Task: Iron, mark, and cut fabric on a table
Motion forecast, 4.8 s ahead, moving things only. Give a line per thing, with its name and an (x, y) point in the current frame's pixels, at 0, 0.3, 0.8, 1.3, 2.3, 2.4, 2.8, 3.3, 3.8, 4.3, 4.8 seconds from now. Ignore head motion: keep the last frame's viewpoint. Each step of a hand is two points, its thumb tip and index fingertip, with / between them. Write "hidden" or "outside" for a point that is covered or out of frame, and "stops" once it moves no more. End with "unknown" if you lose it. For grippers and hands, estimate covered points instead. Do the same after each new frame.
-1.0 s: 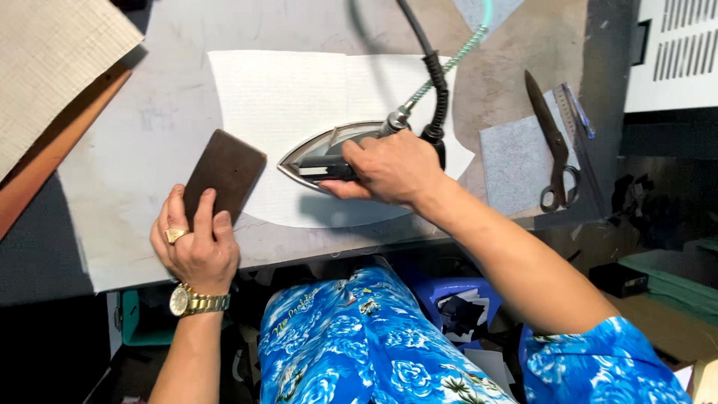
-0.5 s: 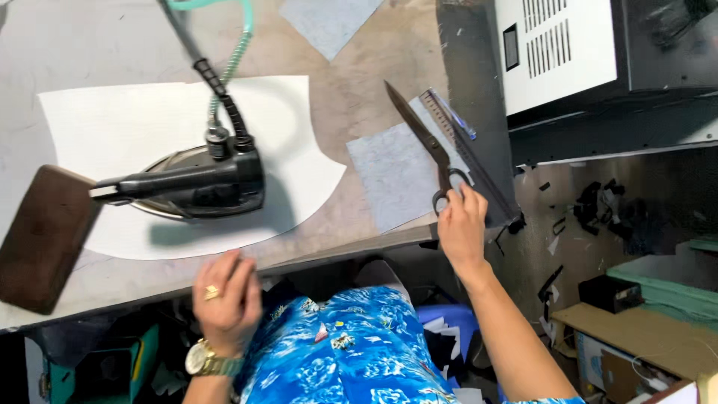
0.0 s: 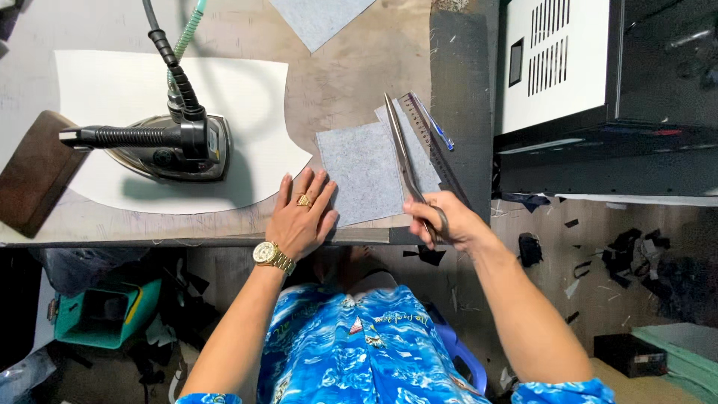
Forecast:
large metal scissors: (412, 185) (414, 287) (385, 274) (379, 267) (377, 249) (377, 249) (375, 236) (373, 234) (369, 215) (368, 205) (432, 134)
left hand: (335, 212)/(334, 184) (336, 216)/(331, 185) (335, 213)/(330, 184) (336, 214)/(330, 184) (338, 214)/(332, 182) (336, 203)/(332, 174) (333, 176)/(332, 147) (333, 176)/(332, 147) (333, 177)/(333, 147) (334, 177)/(334, 149) (325, 178)/(328, 156)
right hand: (408, 211)/(424, 214) (419, 328)/(417, 326) (380, 313)/(378, 314) (373, 308)/(372, 307) (371, 287)/(372, 291) (372, 287)/(373, 291) (368, 271)/(371, 275) (367, 267)/(368, 274) (361, 250)/(364, 258) (359, 239)/(363, 247) (430, 183)/(446, 170)

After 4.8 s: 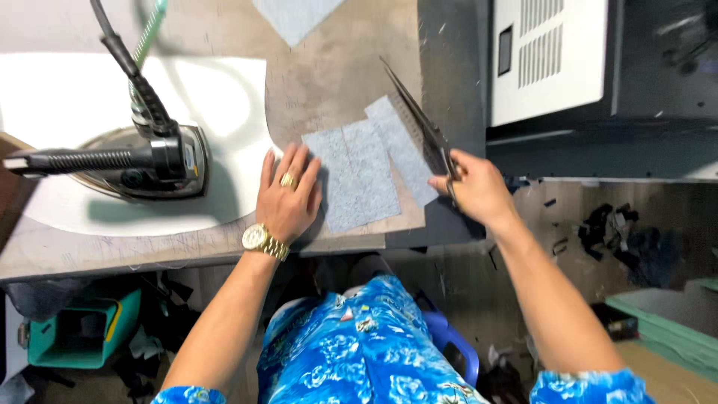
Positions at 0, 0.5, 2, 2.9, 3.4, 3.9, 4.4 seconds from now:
large metal scissors: (429, 132) (423, 62) (423, 62) (423, 62) (423, 62) hidden hidden
grey-blue fabric pieces: (353, 175) (353, 175) (359, 176) (396, 194) (358, 280) (398, 369) outside
left hand: (317, 184)/(321, 160) (386, 225)/(382, 193) (364, 222)/(362, 196) (390, 194)/(391, 195) (350, 277)/(350, 277) (377, 364)/(369, 362) outside
right hand: (429, 184)/(443, 169) (430, 125)/(430, 111) (358, 172)/(380, 146) (396, 162)/(388, 157) (399, 241)/(402, 230) (402, 389)/(386, 397) outside

